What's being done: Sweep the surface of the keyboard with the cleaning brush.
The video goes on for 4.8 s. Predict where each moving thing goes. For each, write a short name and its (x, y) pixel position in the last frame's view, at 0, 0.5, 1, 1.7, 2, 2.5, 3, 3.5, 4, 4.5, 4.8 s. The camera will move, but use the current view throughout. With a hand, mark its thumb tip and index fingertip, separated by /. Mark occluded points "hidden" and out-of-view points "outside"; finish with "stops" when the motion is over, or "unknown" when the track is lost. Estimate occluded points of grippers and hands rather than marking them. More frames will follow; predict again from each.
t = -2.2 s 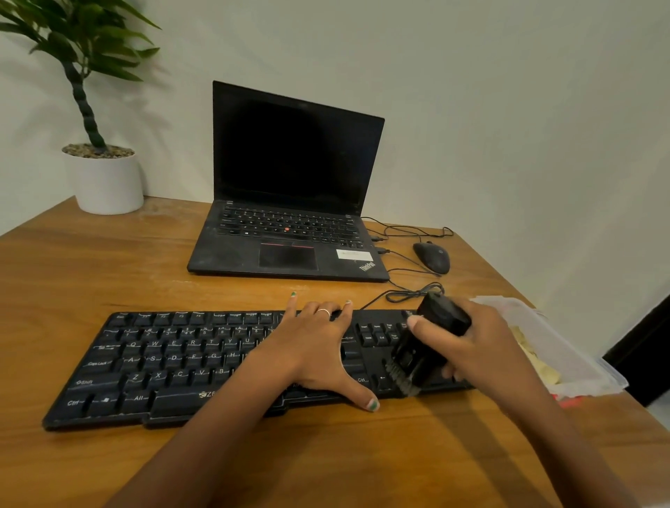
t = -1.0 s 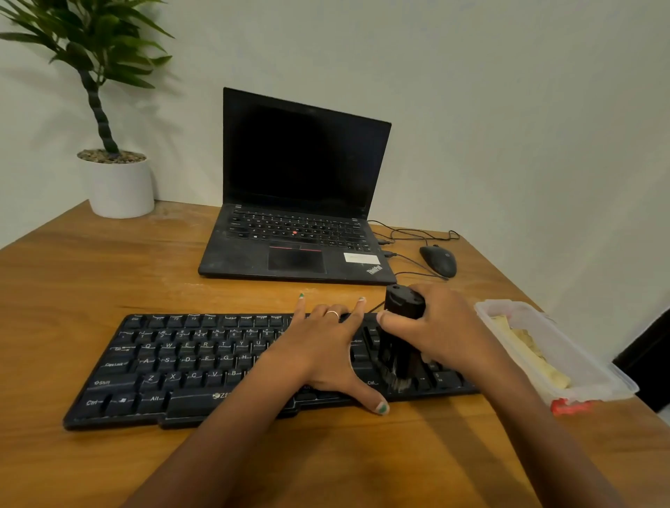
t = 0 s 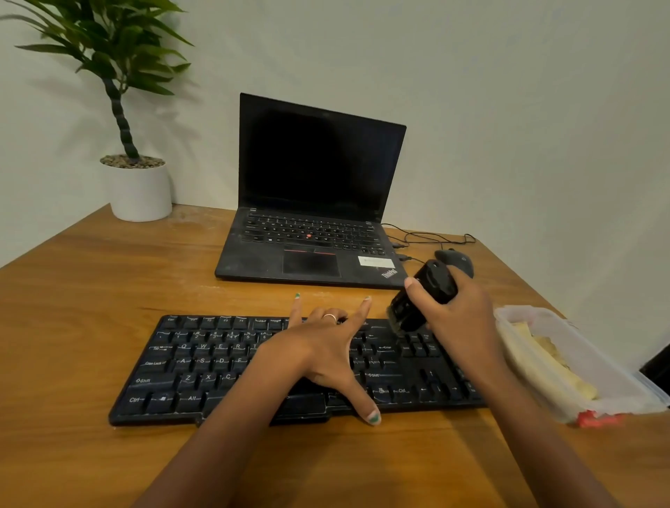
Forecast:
black cleaning brush: (421, 297) (399, 290) (395, 292) (392, 292) (396, 289) (406, 309) (396, 304) (398, 304) (398, 311) (401, 312) (404, 318)
left hand: (377, 410)/(373, 290) (379, 410)/(369, 279) stops
right hand: (408, 276)/(415, 284) (384, 271)/(396, 276) (383, 269)/(393, 280) (379, 269)/(389, 280) (384, 273)/(391, 275) (400, 282)/(407, 288) (386, 282)/(395, 281) (387, 282)/(399, 284) (387, 285)/(399, 287) (391, 289)/(404, 292) (390, 294)/(404, 297)

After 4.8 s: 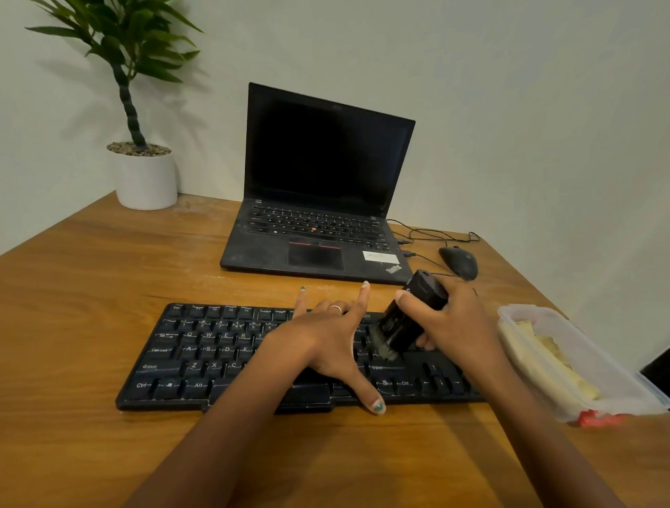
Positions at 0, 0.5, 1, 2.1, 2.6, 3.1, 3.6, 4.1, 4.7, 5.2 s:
black cleaning brush: (409, 313) (423, 318) (417, 320) (438, 334) (431, 344) (416, 357) (409, 357) (410, 369) (436, 355) (424, 349)
right hand: (397, 289)/(410, 292) (408, 296)/(419, 299) (402, 298)/(417, 299) (417, 311)/(432, 313) (408, 318)/(425, 322) (400, 330)/(411, 332) (388, 331)/(401, 335) (387, 349)/(401, 343) (409, 339)/(422, 336) (398, 331)/(410, 330)

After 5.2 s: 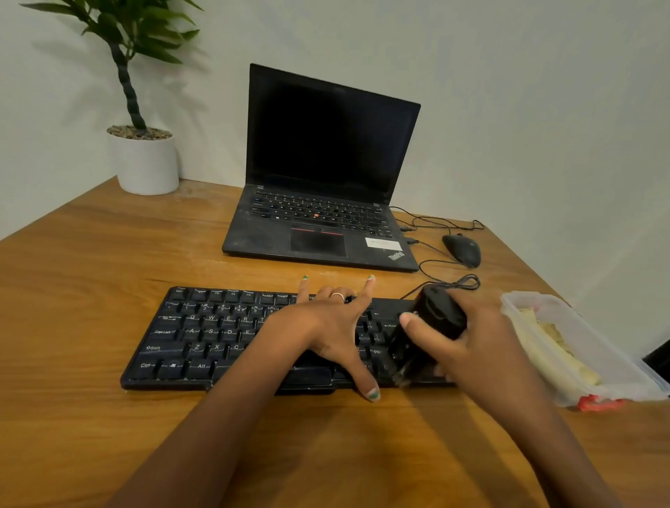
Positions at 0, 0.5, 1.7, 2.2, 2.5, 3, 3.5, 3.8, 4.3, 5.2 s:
black cleaning brush: (426, 333) (415, 329) (417, 303) (418, 299) (420, 296) (413, 294) (407, 289) (396, 294) (403, 287) (387, 289)
left hand: (376, 386)/(376, 270) (376, 386)/(376, 270) (378, 387)/(376, 270) (377, 386)/(376, 270) (378, 386)/(376, 270) (378, 386)/(376, 269) (378, 383)/(375, 268) (358, 376)/(356, 266) (332, 389)/(349, 268) (335, 388)/(350, 268)
right hand: (401, 315)/(412, 314) (395, 305)/(408, 304) (396, 286)/(411, 288) (397, 281)/(412, 282) (398, 280)/(414, 279) (393, 276)/(408, 274) (387, 271)/(400, 267) (374, 276)/(388, 271) (382, 269)/(397, 264) (368, 268)/(385, 271)

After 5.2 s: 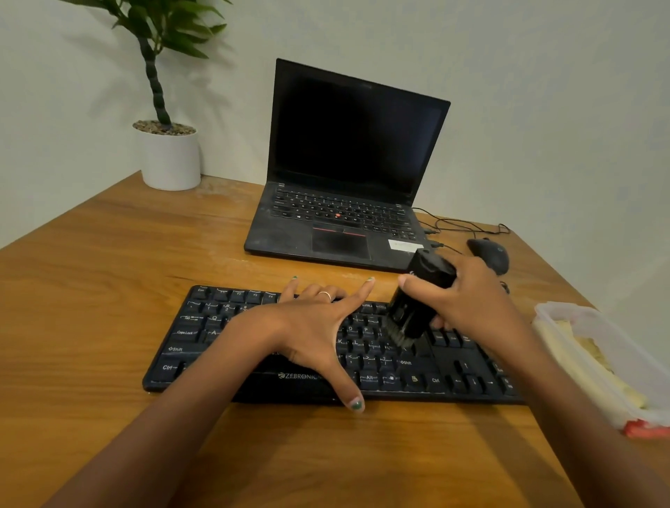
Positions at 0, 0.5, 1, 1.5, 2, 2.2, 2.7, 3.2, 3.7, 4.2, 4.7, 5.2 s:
black cleaning brush: (419, 296) (415, 290) (396, 281) (398, 275) (386, 272) (401, 269) (397, 273) (399, 277) (396, 289) (403, 312) (400, 292) (402, 315)
left hand: (361, 398)/(377, 272) (360, 397)/(373, 269) (359, 397)/(364, 268) (360, 394)/(365, 268) (361, 395)/(361, 264) (361, 395)/(358, 264) (361, 394)/(358, 264) (359, 396)/(345, 284) stops
right hand: (398, 273)/(417, 277) (396, 270)/(415, 272) (379, 259)/(394, 263) (382, 256)/(395, 260) (372, 257)/(386, 259) (381, 249)/(397, 251) (378, 254)/(394, 258) (375, 258)/(393, 259) (376, 268)/(392, 271) (381, 285)/(396, 288) (383, 272)/(396, 278) (385, 288)/(398, 294)

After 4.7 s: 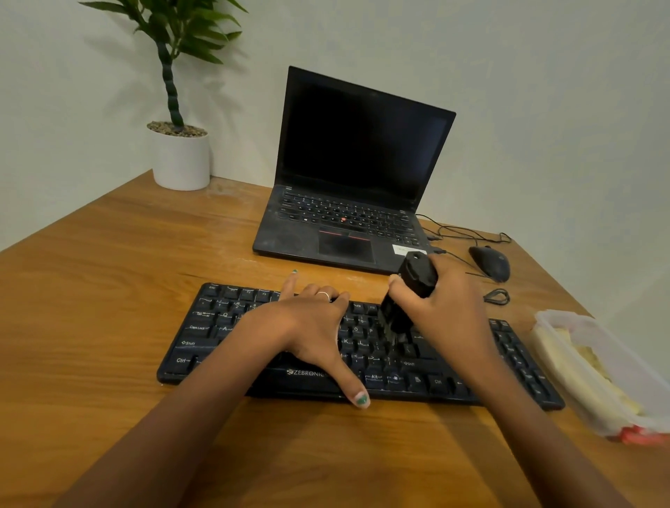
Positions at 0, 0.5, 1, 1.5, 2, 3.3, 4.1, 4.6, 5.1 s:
black cleaning brush: (406, 295) (407, 318) (411, 313) (412, 329) (410, 332) (440, 345) (406, 347) (411, 325) (420, 310)
right hand: (389, 275)/(403, 281) (391, 291)/(404, 297) (392, 289)/(409, 297) (386, 306)/(402, 312) (391, 306)/(405, 309) (411, 322)/(426, 315) (382, 323)/(396, 317) (394, 301)/(407, 305) (399, 290)/(417, 297)

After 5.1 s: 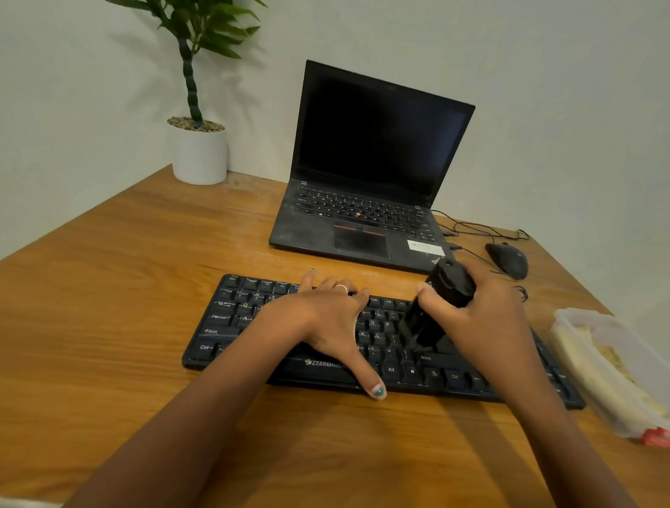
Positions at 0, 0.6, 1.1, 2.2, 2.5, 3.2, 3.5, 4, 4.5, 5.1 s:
black cleaning brush: (438, 304) (423, 309) (430, 284) (411, 264) (395, 267) (422, 259) (419, 272) (419, 271) (421, 273) (425, 279)
left hand: (379, 385)/(373, 283) (381, 385)/(373, 283) (380, 385)/(373, 283) (380, 382)/(361, 281) (381, 382)/(364, 280) (380, 380)/(362, 280) (380, 381)/(362, 280) (380, 380)/(362, 278) (379, 378)/(362, 277) (330, 376)/(340, 269)
right hand: (416, 283)/(435, 291) (407, 283)/(424, 286) (412, 266)/(428, 272) (401, 246)/(412, 252) (387, 245)/(401, 252) (405, 245)/(421, 251) (408, 251)/(420, 257) (409, 249)/(423, 259) (402, 256)/(419, 253) (415, 274)/(425, 266)

